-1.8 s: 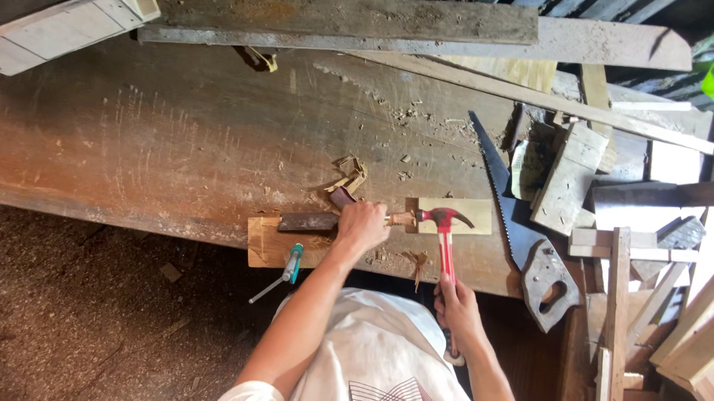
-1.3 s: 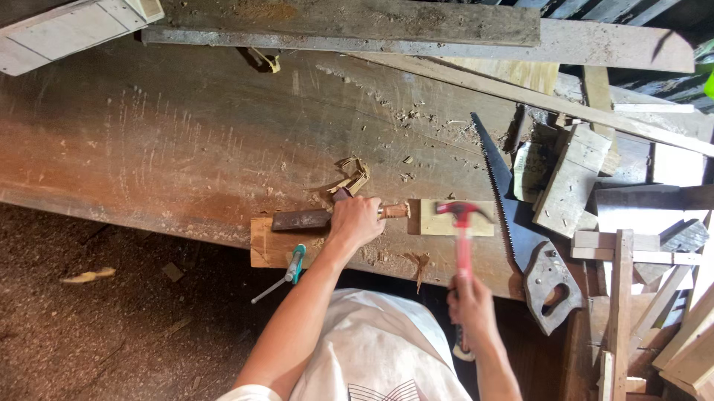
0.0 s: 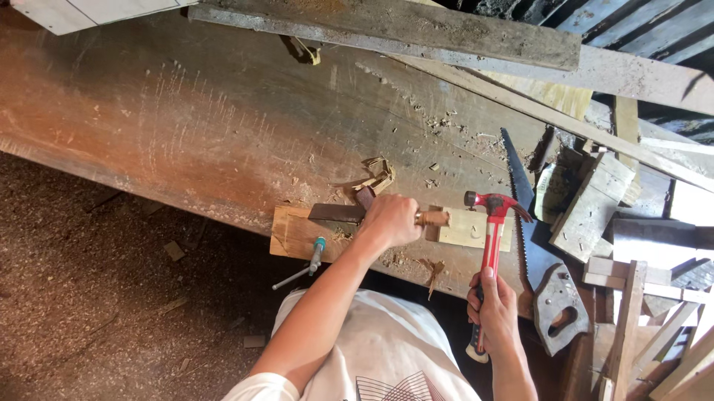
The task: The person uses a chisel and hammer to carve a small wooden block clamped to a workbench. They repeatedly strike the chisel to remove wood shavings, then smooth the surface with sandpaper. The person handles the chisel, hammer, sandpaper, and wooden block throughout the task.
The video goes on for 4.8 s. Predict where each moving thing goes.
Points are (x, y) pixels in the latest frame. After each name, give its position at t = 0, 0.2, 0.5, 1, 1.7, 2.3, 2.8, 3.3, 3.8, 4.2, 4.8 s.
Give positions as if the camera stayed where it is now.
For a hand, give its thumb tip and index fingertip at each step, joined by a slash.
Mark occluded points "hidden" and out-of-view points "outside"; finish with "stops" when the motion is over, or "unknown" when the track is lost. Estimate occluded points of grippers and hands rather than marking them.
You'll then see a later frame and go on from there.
wide chisel with wooden handle: (370, 215) (367, 218) (363, 214) (358, 213) (355, 209) (352, 210) (360, 212) (357, 209) (348, 182) (249, 163) (273, 154)
red claw hammer: (489, 262) (491, 263) (475, 274) (476, 274) (499, 266) (477, 267) (494, 261) (466, 260) (460, 242) (413, 192) (400, 181)
left hand: (407, 224)/(406, 225) (407, 233)/(405, 224) (409, 227)/(406, 222) (397, 221)/(394, 222) (393, 210)/(391, 217) (390, 215)/(385, 214) (399, 217)/(395, 222) (400, 218)/(397, 211) (364, 167)/(361, 181) (210, 147)/(226, 154) (253, 161)/(243, 159)
right hand: (486, 268)/(472, 283) (488, 271)/(474, 286) (472, 284)/(461, 301) (471, 284)/(459, 299) (494, 276)/(479, 292) (473, 271)/(462, 287) (491, 271)/(478, 286) (462, 270)/(456, 286) (456, 254)/(446, 265) (413, 203)/(423, 201) (412, 200)/(417, 191)

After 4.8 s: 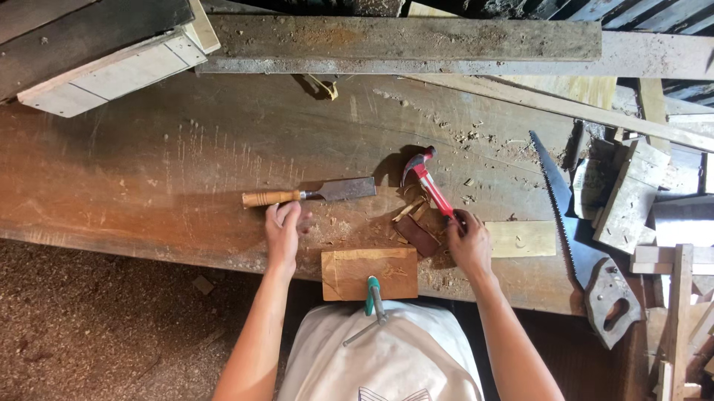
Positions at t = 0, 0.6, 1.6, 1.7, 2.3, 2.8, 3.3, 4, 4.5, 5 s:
red claw hammer: (443, 206) (466, 234) (456, 241) (450, 250) (465, 209) stops
reddish-brown piece of sandpaper: (416, 235) (416, 235) (416, 235) (416, 235) (416, 235) (387, 251) (359, 268) (336, 264) (338, 266) (357, 263)
left hand: (294, 206)/(280, 204) (327, 258)/(314, 244) (326, 255)/(320, 241) (326, 256)/(321, 241) (323, 264)/(315, 247) (324, 270)/(315, 251) (321, 272)/(312, 253) (318, 272)/(310, 254) (310, 271)/(309, 253) (323, 283)/(318, 266)
right hand: (456, 223)/(458, 212) (474, 252)/(476, 252) (465, 260)/(465, 269) (462, 262)/(462, 272) (429, 242)/(438, 227) (387, 249)/(377, 237) (371, 274)/(354, 254) (349, 270)/(339, 256) (355, 267)/(344, 254) (375, 266)/(361, 253)

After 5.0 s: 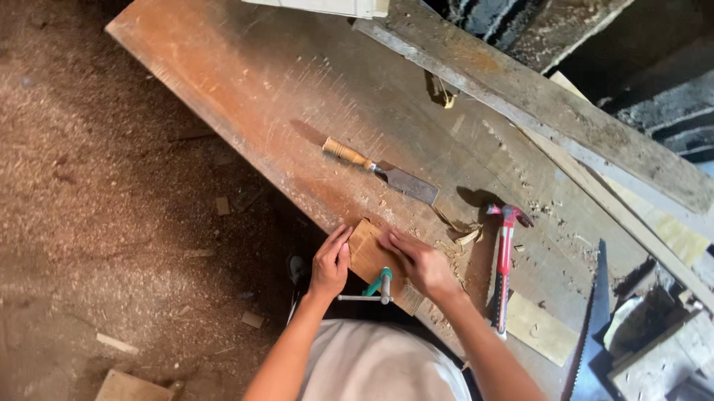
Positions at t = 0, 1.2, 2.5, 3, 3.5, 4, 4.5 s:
right hand: (399, 255)/(393, 237) (389, 250)/(384, 233) (389, 245)/(385, 233) (397, 248)/(389, 238) (389, 241)/(383, 229) (375, 242)/(374, 235) (380, 232)/(380, 226)

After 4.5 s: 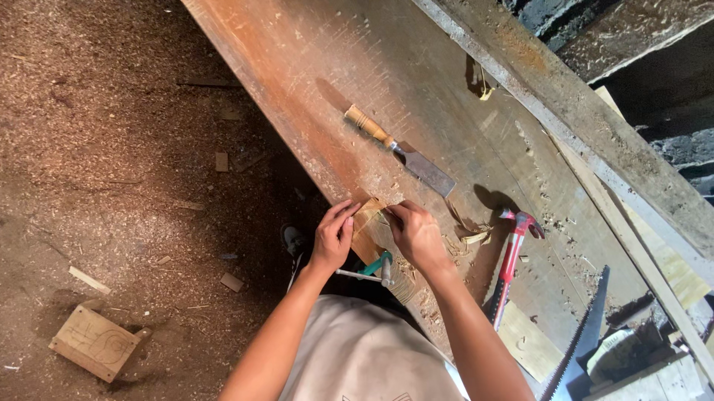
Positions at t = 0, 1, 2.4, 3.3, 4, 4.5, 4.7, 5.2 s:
reddish-brown piece of sandpaper: (389, 216) (387, 226) (389, 227) (384, 217) (408, 234) (399, 225) (414, 244) (428, 252)
right hand: (390, 216)/(391, 211) (389, 224)/(392, 222) (388, 226)/(397, 227) (382, 214)/(389, 216) (405, 237)/(409, 235) (399, 224)/(398, 219) (414, 243)/(414, 238) (427, 254)/(427, 252)

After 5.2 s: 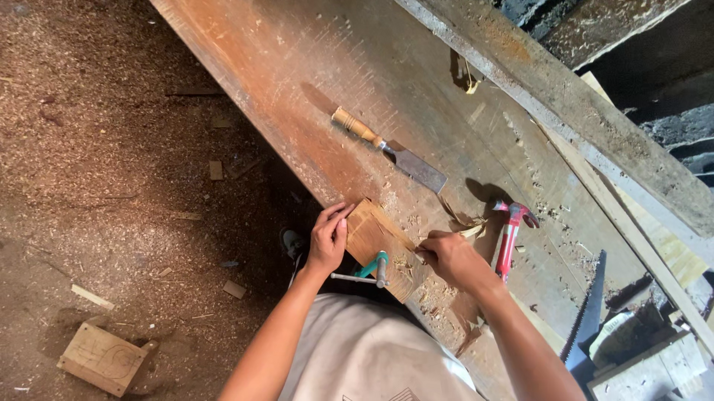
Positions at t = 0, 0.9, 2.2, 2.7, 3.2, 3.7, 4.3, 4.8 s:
reddish-brown piece of sandpaper: (423, 251) (400, 225) (386, 213) (385, 214) (401, 230) (382, 214) (395, 224) (399, 231)
right hand: (422, 253)/(422, 251) (391, 225)/(402, 221) (383, 203)/(387, 212) (387, 206)/(394, 212) (392, 216)/(399, 223) (383, 206)/(388, 211) (385, 220)/(390, 215) (393, 219)/(401, 226)

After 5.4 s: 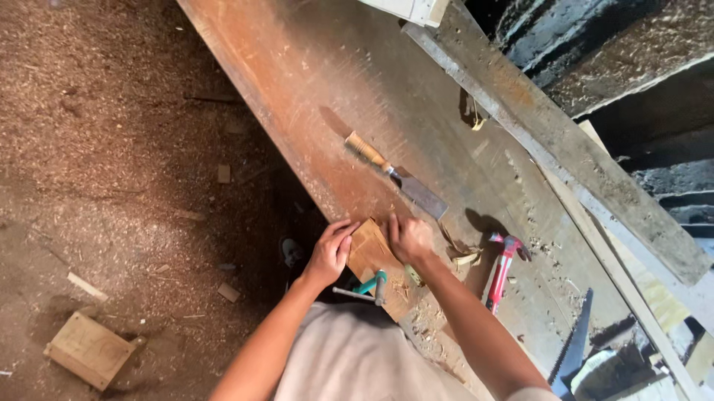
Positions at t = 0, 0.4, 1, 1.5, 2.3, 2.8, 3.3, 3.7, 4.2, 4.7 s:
reddish-brown piece of sandpaper: (390, 232) (399, 248) (383, 241) (389, 240) (383, 243) (378, 249) (377, 242) (376, 246) (373, 248) (403, 237)
left hand: (350, 235)/(357, 221) (350, 235)/(357, 221) (348, 234)/(356, 219) (348, 237)/(355, 222) (344, 230)/(352, 216) (356, 218)/(365, 208) stops
right hand: (393, 219)/(399, 229) (395, 237)/(401, 240) (387, 226)/(391, 237) (388, 225)/(393, 234) (394, 224)/(387, 215) (389, 207)/(389, 218) (396, 200)/(396, 207) (399, 215)/(405, 208) (382, 230)/(393, 226) (421, 234)/(403, 236)

